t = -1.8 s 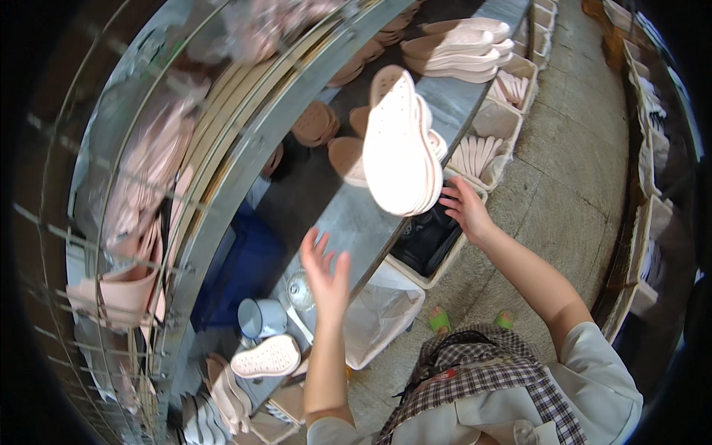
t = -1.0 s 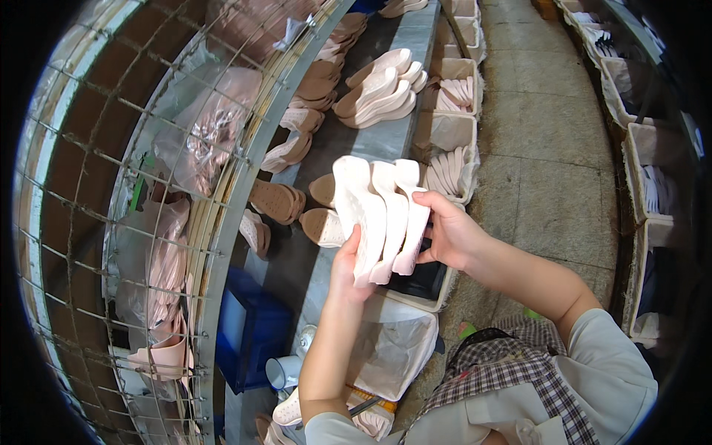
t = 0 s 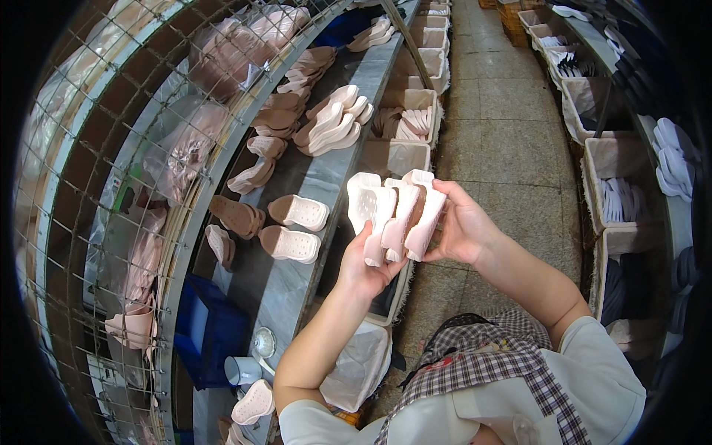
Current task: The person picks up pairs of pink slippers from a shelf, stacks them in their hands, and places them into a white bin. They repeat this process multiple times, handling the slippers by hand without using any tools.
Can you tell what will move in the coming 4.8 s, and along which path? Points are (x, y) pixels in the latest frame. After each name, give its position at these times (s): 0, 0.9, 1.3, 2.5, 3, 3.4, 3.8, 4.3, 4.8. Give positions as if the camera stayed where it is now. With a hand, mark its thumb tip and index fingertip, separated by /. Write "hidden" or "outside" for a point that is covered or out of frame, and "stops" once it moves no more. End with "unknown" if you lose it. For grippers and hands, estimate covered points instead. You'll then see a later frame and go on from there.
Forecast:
stack of three pink slipper soles: (395, 215) (370, 221) (366, 225) (396, 266) (403, 252) (381, 271) (362, 273) (362, 268) (391, 263)
left hand: (365, 219)/(389, 217) (353, 245)/(378, 223) (366, 257)/(374, 233) (372, 273)/(382, 252) (349, 285)/(375, 251) (360, 275)/(385, 256) (373, 287)/(393, 267) (354, 279)/(377, 261) (339, 285)/(356, 260)
right hand: (438, 181)/(414, 190) (424, 258)/(412, 204) (438, 275)/(410, 218) (439, 249)/(424, 245) (463, 246)/(430, 241) (431, 281)/(414, 257) (412, 350)/(400, 279) (406, 332)/(403, 262) (468, 273)/(429, 251)

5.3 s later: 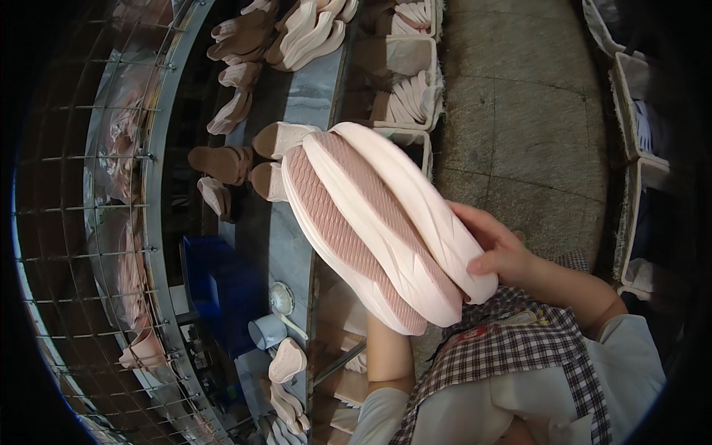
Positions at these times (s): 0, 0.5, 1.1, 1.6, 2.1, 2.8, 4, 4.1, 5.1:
stack of three pink slipper soles: (384, 228) (422, 211) (430, 194) (266, 135) (277, 138) stops
stack of two pink slipper soles: (230, 112) (230, 112) (230, 112) (230, 112) (230, 112) (233, 127) (242, 60) (247, 56) (442, 190)
left hand: (351, 227)/(378, 217) (349, 234)/(363, 231) (401, 196)/(397, 176) (235, 137)/(253, 120) (234, 140)/(231, 138) (245, 128)/(243, 130) (224, 94)/(243, 81) (233, 94)/(254, 81) (411, 183)/(421, 171)
right hand: (477, 263)/(445, 197) (514, 213)/(459, 202) (485, 192)/(448, 189) (295, 128)/(290, 128) (305, 129)/(309, 123) (415, 148)/(415, 145) (422, 125)/(418, 117) (420, 119)/(416, 108) (489, 156)/(442, 174)

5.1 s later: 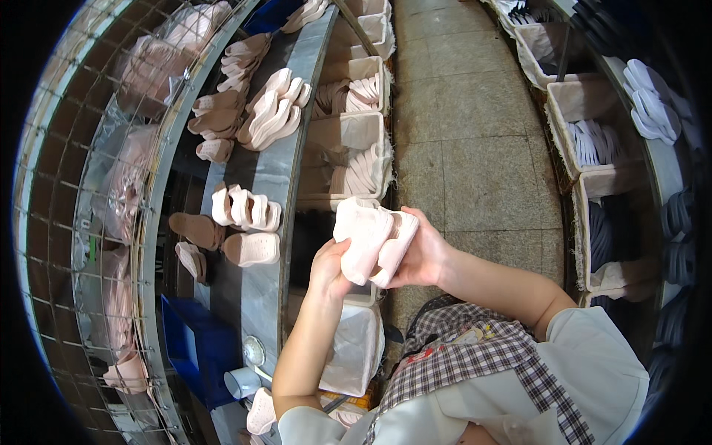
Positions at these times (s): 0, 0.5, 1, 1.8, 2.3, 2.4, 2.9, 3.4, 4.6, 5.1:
stack of three pink slipper soles: (247, 207) (247, 207) (247, 207) (247, 207) (247, 207) (247, 207) (247, 207) (247, 207) (260, 201) (407, 169)
stack of two pink slipper soles: (373, 239) (371, 250) (357, 237) (346, 229) (351, 257) (360, 251) (352, 242) (348, 252) (233, 300) (339, 210)
left hand: (349, 237)/(359, 228) (345, 246)/(351, 234) (340, 242)/(323, 211) (347, 239)/(345, 214) (352, 242)/(357, 224) (341, 242)/(359, 227) (316, 266)/(336, 265) (336, 260)/(351, 237) (222, 306)/(235, 273) (350, 184)/(355, 166)
right hand: (402, 206)/(370, 226) (397, 218)/(364, 236) (389, 240)/(368, 209) (394, 271)/(371, 215) (407, 245)/(375, 233) (413, 242)/(385, 246) (430, 235)/(388, 221) (398, 259)/(377, 234) (302, 211)/(307, 200) (465, 217)/(459, 176)

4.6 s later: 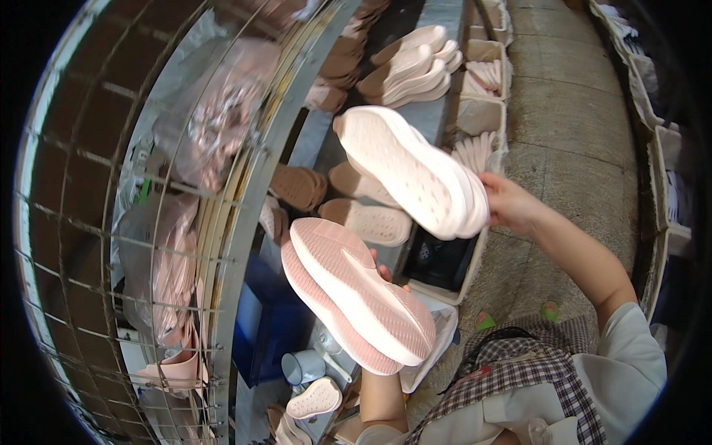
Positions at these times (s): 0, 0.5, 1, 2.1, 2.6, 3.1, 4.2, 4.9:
stack of three pink slipper soles: (414, 172) (640, 191) (626, 101) outside outside outside outside outside
stack of two pink slipper soles: (356, 295) (547, 217) (563, 116) outside outside outside outside outside
left hand: (337, 299)/(360, 257) (580, 198)/(562, 171) (587, 105)/(582, 102) outside outside outside outside outside
right hand: (466, 198)/(463, 185) (617, 253)/(620, 210) (617, 141)/(605, 132) outside outside outside outside outside

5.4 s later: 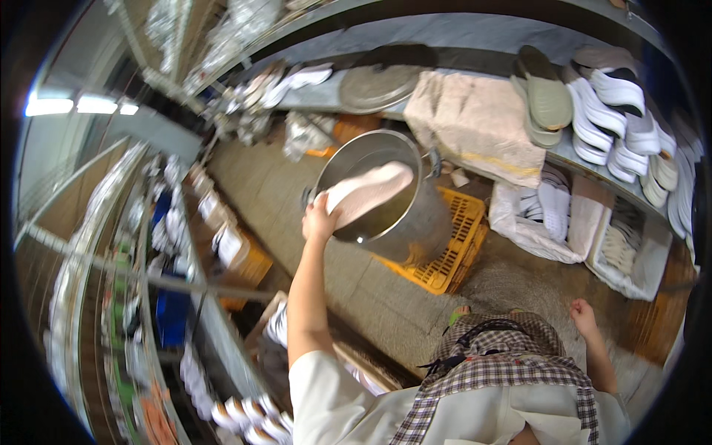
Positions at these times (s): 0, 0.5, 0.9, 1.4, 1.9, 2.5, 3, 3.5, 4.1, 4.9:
stack of three pink slipper soles: (367, 189) (386, 208) (363, 190) (323, 180) (370, 188) (665, 304) hidden hidden hidden hidden
stack of two pink slipper soles: (367, 200) (381, 216) (372, 209) (341, 198) (302, 179) hidden hidden hidden hidden hidden
left hand: (339, 214)/(325, 196) (367, 214)/(372, 193) (340, 213)/(345, 192) (294, 216)/(290, 194) (315, 246)/(325, 229) unknown
right hand: (569, 311)/(570, 308) (519, 381)/(524, 379) (505, 393)/(510, 392) (506, 381)/(511, 379) (505, 406)/(510, 402) (540, 441)/(539, 439) outside unknown

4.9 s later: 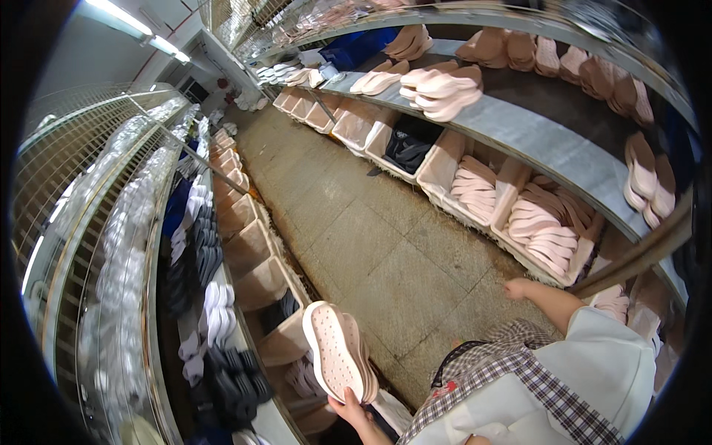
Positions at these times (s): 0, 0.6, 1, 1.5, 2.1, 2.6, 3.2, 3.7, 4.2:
stack of three pink slipper soles: (354, 354) (299, 246) (318, 173) (365, 131) (391, 128) (402, 143) (389, 150) stops
stack of two pink slipper soles: (330, 352) (279, 220) (301, 152) (345, 112) (371, 123) (380, 142) (334, 134) stops
left hand: (348, 390)/(333, 390) (268, 234)/(260, 233) (280, 157)/(278, 153) (331, 110)/(334, 103) (365, 120)/(369, 113) (372, 141)/(380, 133) (371, 136)/(378, 131) (303, 98)/(309, 91) (368, 44)/(379, 52)
right hand: (507, 296)/(509, 294) (428, 219)/(432, 218) (391, 221)/(397, 223) (362, 194)/(367, 196) (303, 190)/(304, 195) (303, 193)/(303, 195) (309, 188)/(310, 188) (289, 199)/(289, 199) (299, 182)/(301, 186)

